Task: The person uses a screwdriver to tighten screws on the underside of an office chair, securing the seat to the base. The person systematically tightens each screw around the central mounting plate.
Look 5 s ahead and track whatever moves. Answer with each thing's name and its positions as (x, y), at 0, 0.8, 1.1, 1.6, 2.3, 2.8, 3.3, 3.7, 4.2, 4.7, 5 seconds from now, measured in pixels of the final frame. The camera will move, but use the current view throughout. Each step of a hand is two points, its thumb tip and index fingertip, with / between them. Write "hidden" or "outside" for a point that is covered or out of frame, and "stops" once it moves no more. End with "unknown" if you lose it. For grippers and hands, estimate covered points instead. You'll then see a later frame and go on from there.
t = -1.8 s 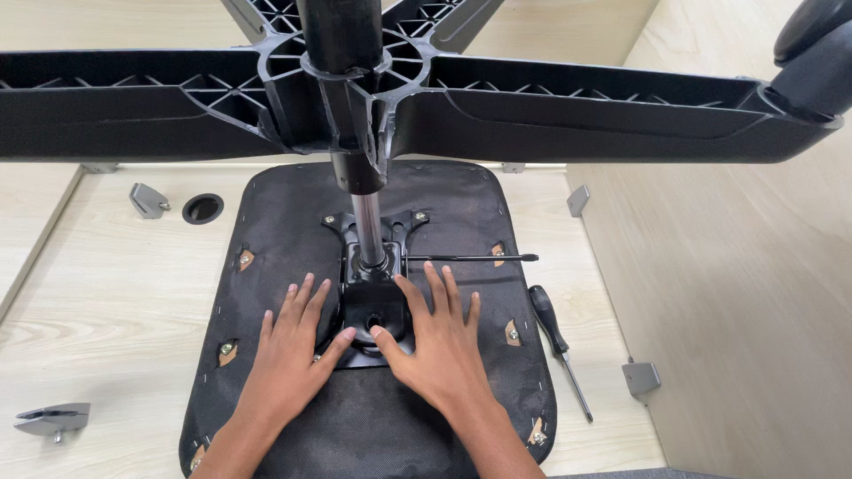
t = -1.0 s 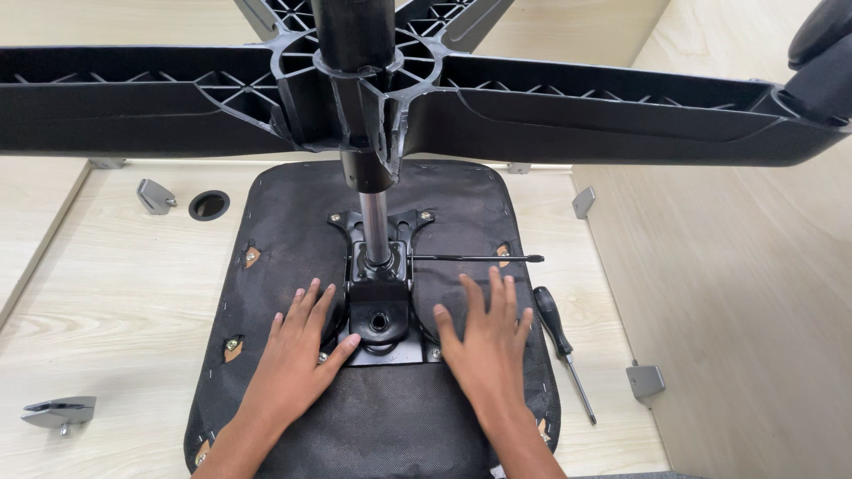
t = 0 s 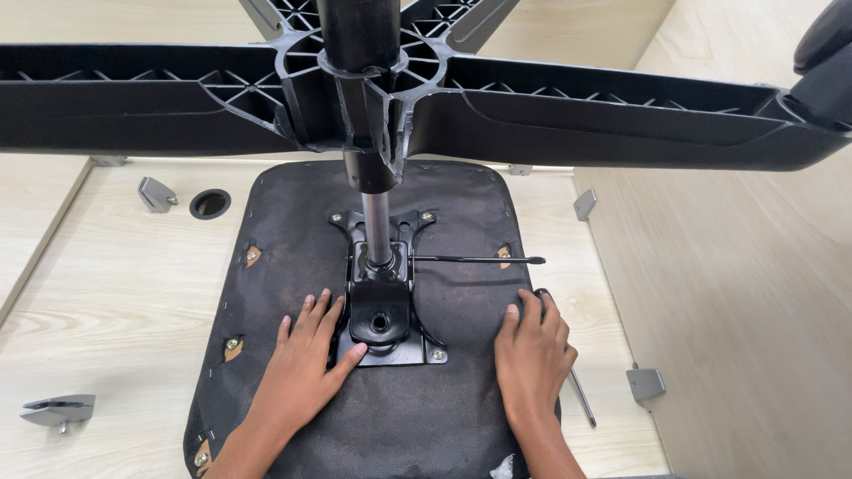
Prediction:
black-handled screwdriver: (567, 354) (549, 327) (543, 325) (544, 317) (546, 293) (477, 312) (437, 317) (475, 290) (484, 299) (455, 301) (452, 312)
left hand: (364, 347)/(335, 298) (361, 348)/(333, 300) (361, 349)/(335, 298) (362, 351)/(336, 300) (367, 350)/(335, 316) (402, 377)/(406, 348) (414, 380)/(418, 352) (420, 380)/(427, 350) (438, 375)/(438, 352) (433, 370)/(435, 351) (432, 365)/(432, 342)
right hand: (514, 310)/(526, 297) (546, 336)/(559, 323) (551, 334)/(556, 329) (548, 316)/(550, 342) (529, 291)/(538, 319) (477, 282)/(469, 319) (449, 291)/(432, 323) (461, 284)/(455, 303) (465, 293)/(462, 310) (428, 306)/(443, 288) (429, 313)/(447, 275)

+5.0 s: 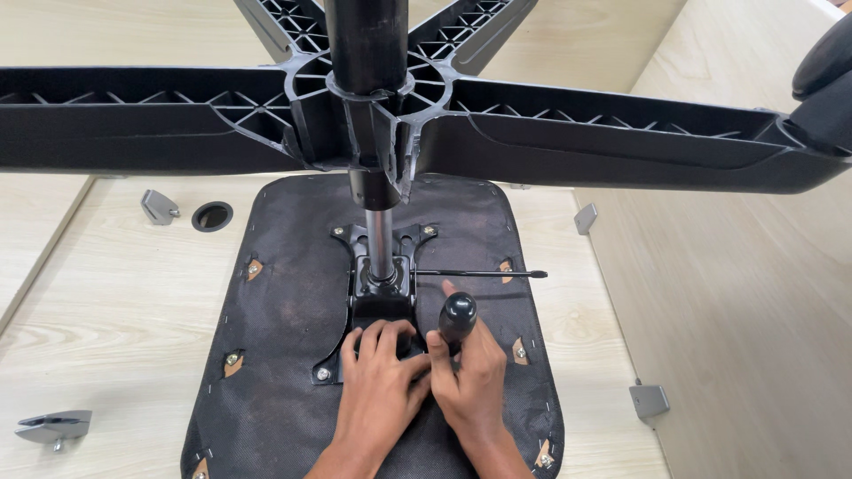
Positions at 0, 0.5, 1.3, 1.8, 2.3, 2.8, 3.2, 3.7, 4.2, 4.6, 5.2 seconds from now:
black-handled screwdriver: (454, 330) (461, 327) (466, 303) (467, 302) (476, 303) (478, 303) (481, 304) (489, 305) (483, 308) (463, 305) (450, 309)
left hand: (431, 377)/(432, 354) (433, 369)/(436, 362) (444, 367)/(446, 355) (447, 374)/(443, 364) (449, 369)/(443, 363) (446, 374)/(441, 363) (445, 373)/(442, 363) (433, 384)/(436, 361) (434, 383)/(433, 367) (433, 380)/(432, 362) (429, 387)/(421, 342)
right hand: (429, 326)/(448, 288) (433, 319)/(458, 306) (458, 306)/(476, 273) (459, 309)/(491, 268) (456, 299)/(497, 268) (459, 297)/(501, 269) (461, 301)/(501, 269) (477, 294)/(521, 265) (464, 299)/(510, 270) (457, 307)/(480, 264) (438, 309)/(449, 273)

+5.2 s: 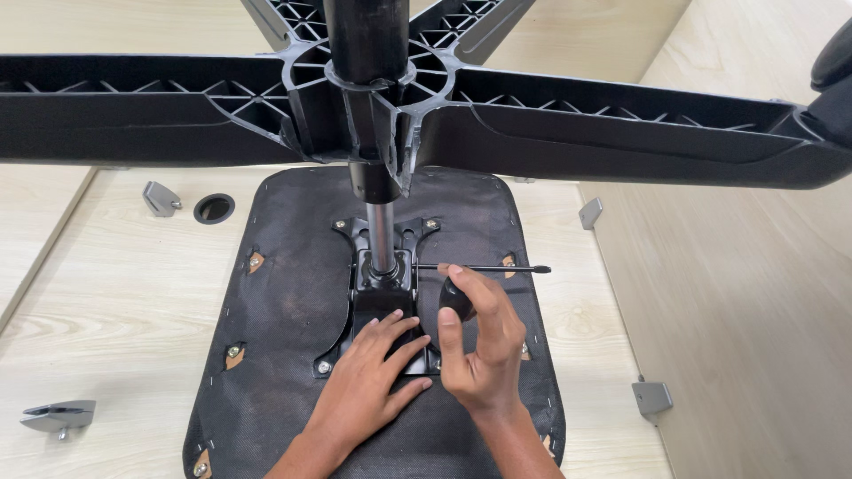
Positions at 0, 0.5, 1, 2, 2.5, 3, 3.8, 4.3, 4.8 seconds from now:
black-handled screwdriver: (454, 305) (458, 309) (459, 315) (463, 307) (466, 303) (464, 302) (464, 304) (465, 305) (467, 316)
left hand: (431, 382)/(424, 337) (430, 384)/(426, 338) (432, 383)/(428, 338) (431, 382)/(435, 359) (430, 381)/(435, 357) (431, 379)/(434, 351) (431, 382)/(436, 358) stops
right hand: (442, 305)/(453, 268) (442, 307)/(461, 269) (432, 307)/(467, 273) (444, 298)/(464, 265) (452, 295)/(468, 260) (459, 305)/(471, 264) (455, 311)/(476, 268) (459, 306)/(467, 270) (444, 306)/(467, 272)

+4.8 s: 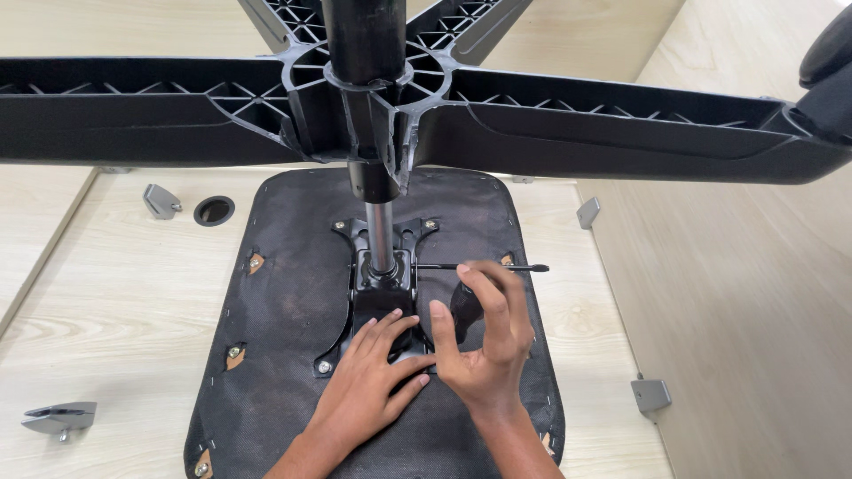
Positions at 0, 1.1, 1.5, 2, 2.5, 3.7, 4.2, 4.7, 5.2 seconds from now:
black-handled screwdriver: (463, 311) (465, 301) (463, 305) (460, 301) (458, 302) (452, 296) stops
right hand: (440, 302)/(462, 268) (448, 294)/(471, 263) (439, 299)/(473, 267) (441, 293)/(466, 259) (438, 296)/(469, 260) (439, 299)/(464, 252) (434, 298)/(456, 250) stops

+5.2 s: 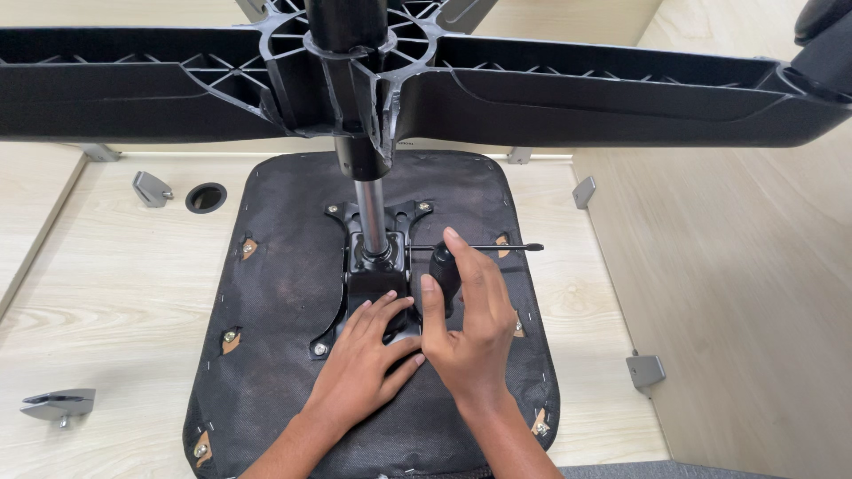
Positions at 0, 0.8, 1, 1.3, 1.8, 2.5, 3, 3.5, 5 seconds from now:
right hand: (429, 276)/(449, 235) (424, 288)/(448, 248) (426, 281)/(444, 242) (441, 284)/(451, 241) (447, 282)/(465, 234) (429, 283)/(458, 246) stops

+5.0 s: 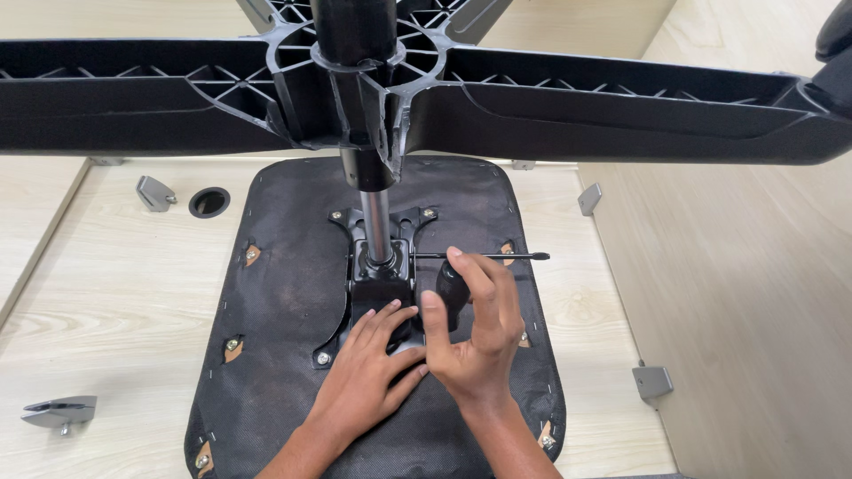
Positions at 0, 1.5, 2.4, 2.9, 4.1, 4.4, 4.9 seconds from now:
right hand: (432, 291)/(454, 254) (427, 286)/(451, 251) (429, 289)/(454, 253) (428, 284)/(451, 252) (448, 288)/(461, 249) (436, 284)/(459, 245) (446, 282)/(463, 238)

